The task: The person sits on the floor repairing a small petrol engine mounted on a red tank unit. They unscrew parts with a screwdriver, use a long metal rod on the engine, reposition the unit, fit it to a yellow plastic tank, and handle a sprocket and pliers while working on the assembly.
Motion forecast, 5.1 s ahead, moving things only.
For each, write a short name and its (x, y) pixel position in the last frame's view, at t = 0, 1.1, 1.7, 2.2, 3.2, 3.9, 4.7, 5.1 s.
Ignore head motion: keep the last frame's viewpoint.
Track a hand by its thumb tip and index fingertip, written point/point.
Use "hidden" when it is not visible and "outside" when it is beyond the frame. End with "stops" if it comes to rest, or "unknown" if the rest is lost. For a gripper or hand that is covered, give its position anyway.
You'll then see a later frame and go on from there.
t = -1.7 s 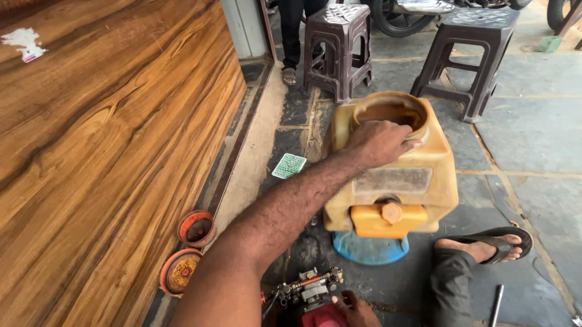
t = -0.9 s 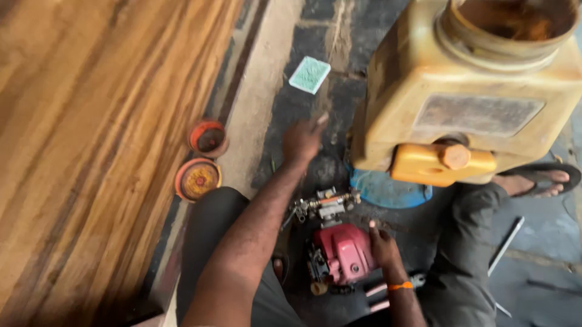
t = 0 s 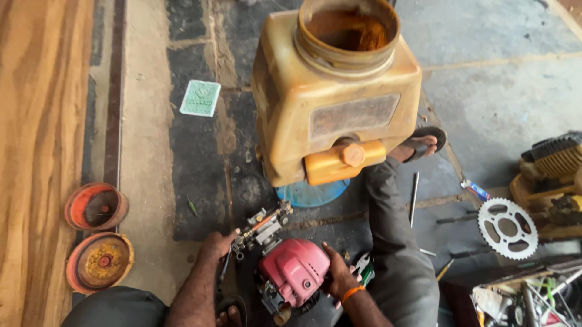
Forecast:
yellow plastic sprayer tank with blue base frame: (338, 109) (338, 109) (338, 109) (338, 109) (338, 109) (298, 128) (255, 119) (238, 118)
small petrol engine with red cover: (291, 268) (339, 240) (344, 210) (345, 208) (353, 200) (330, 225) (317, 182) (310, 159)
left hand: (245, 225)/(224, 237) (284, 212)/(269, 214) (290, 173)/(279, 164) (284, 186)/(276, 185) (298, 154)/(289, 144) (274, 181)/(264, 169) (258, 183)/(259, 189) (245, 178)/(250, 191)
right hand: (321, 241)/(307, 256) (381, 219)/(361, 218) (373, 175)/(358, 172) (379, 178)/(361, 175) (365, 156)/(361, 147) (344, 187)/(333, 178) (342, 155)/(329, 160) (345, 156)/(328, 155)

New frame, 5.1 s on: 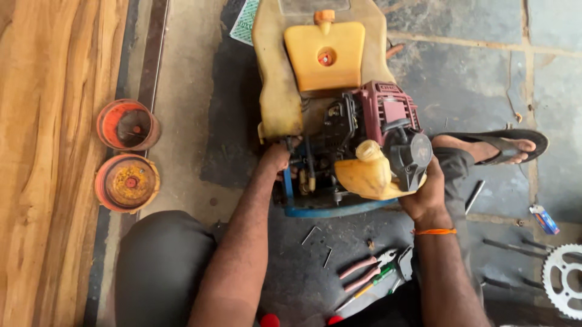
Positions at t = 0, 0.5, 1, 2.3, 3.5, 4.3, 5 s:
small petrol engine with red cover: (377, 136) (378, 136) (381, 134) (386, 134) (354, 126) (356, 130) (359, 129)
left hand: (294, 136)/(294, 150) (279, 142)/(293, 154) (283, 147)/(290, 154) (303, 142)/(304, 157) (279, 111)/(297, 127) (296, 123)/(301, 141) (301, 144)/(303, 144)
right hand: (425, 146)/(403, 139) (462, 175)/(403, 146) (430, 167)/(411, 150) (441, 166)/(423, 146) (395, 151)/(399, 137) (399, 158)/(404, 143) (403, 158)/(401, 144)

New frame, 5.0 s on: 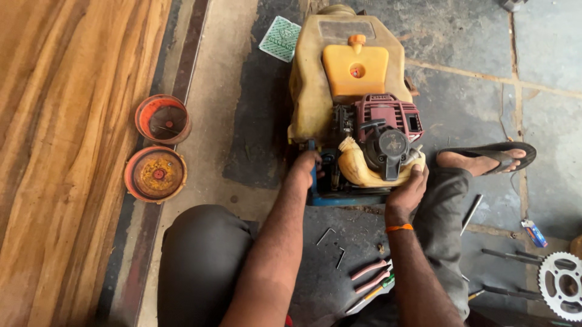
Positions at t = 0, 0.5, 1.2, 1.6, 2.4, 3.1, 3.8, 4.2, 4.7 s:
yellow plastic sprayer tank with blue base frame: (353, 82) (353, 81) (355, 78) (356, 81) (354, 97) (358, 101) (354, 102) (331, 114) (346, 103)
small petrol engine with red cover: (380, 138) (378, 138) (379, 137) (378, 138) (388, 141) (390, 145) (385, 149) (380, 149) (369, 143)
left hand: (323, 149)/(325, 150) (324, 151)/(302, 155) (332, 140)/(329, 153) (331, 137)/(331, 148) (325, 147)/(321, 154) (326, 156)/(306, 159) (323, 148)/(300, 159) (324, 150)/(298, 155) (338, 196)/(330, 176)
right hand: (421, 164)/(417, 153) (419, 161)/(419, 152) (417, 163)/(417, 155) (413, 165)/(403, 159) (427, 175)/(420, 162) (432, 181)/(421, 168) (433, 188)/(422, 175) (415, 179)/(414, 163) (418, 198)/(423, 186)

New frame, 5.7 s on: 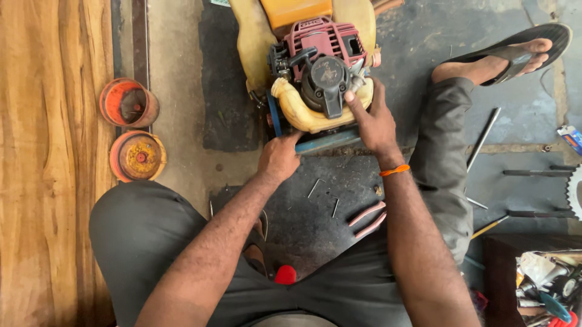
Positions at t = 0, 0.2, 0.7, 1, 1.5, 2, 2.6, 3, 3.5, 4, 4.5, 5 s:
yellow plastic sprayer tank with blue base frame: (296, 18) (304, 14) (305, 6) (303, 1) (296, 9) (296, 4) (294, 24) (298, 13) (275, 57) (263, 81) stops
small petrol engine with red cover: (320, 73) (318, 72) (326, 73) (326, 71) (326, 71) (326, 71) (321, 72) (320, 73) (322, 87) stops
left hand: (297, 155)/(304, 128) (297, 153)/(302, 132) (300, 145)/(311, 119) (296, 142)/(309, 121) (304, 141)/(303, 125) (321, 147)/(309, 125) (318, 148)/(309, 131) (320, 146)/(309, 131) (312, 137)/(310, 135) (230, 115)/(221, 96) (187, 188)/(186, 181) (245, 203)/(242, 198)
right hand: (348, 97)/(369, 78) (342, 104)/(366, 79) (362, 103)/(385, 83) (419, 197)/(467, 180) (358, 189)/(369, 150) (367, 61)/(367, 79) (348, 63)/(353, 76) (352, 59)/(356, 73) (367, 167)/(388, 166) (326, 232)/(358, 214) (296, 290)/(320, 254) (304, 256)/(325, 249)

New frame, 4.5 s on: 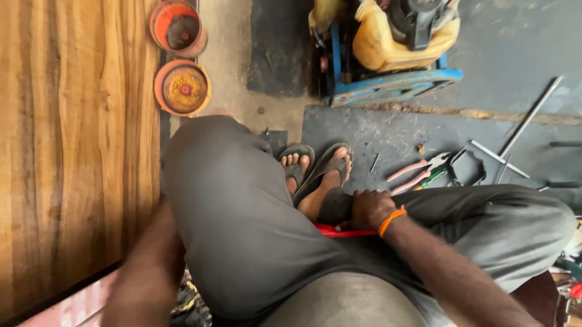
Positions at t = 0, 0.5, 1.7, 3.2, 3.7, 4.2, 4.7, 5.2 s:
left hand: (237, 120)/(235, 114) (283, 150)/(280, 146) (407, 1)/(409, 1) unknown
right hand: (337, 231)/(361, 202) (348, 201)/(366, 199) (339, 201)/(356, 204) (375, 100)/(374, 99) (371, 90)/(378, 89) (377, 81)/(365, 78) (375, 92)/(372, 91) (465, 175)/(482, 158)

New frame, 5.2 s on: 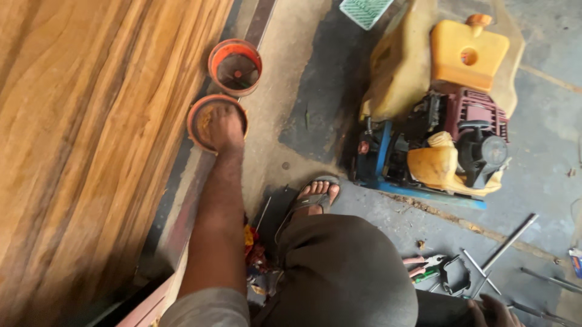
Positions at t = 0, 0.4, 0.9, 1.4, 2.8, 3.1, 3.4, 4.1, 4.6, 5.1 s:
left hand: (232, 109)/(231, 105) (240, 106)/(235, 106) (569, 236)/(544, 224) (567, 249)/(540, 248) (526, 133)/(486, 133) (529, 133)/(488, 132) (526, 132)/(484, 130) (523, 131)/(485, 130) (524, 133)/(486, 133) (464, 123)/(444, 124)
right hand: (461, 294)/(478, 282) (453, 295)/(476, 293) (560, 279)/outside (554, 266)/(578, 270) (401, 197)/(398, 193) (401, 196)/(397, 193) (401, 195)/(401, 193) (400, 196)/(391, 191) (395, 192)/(395, 194) (396, 197)/(397, 196)

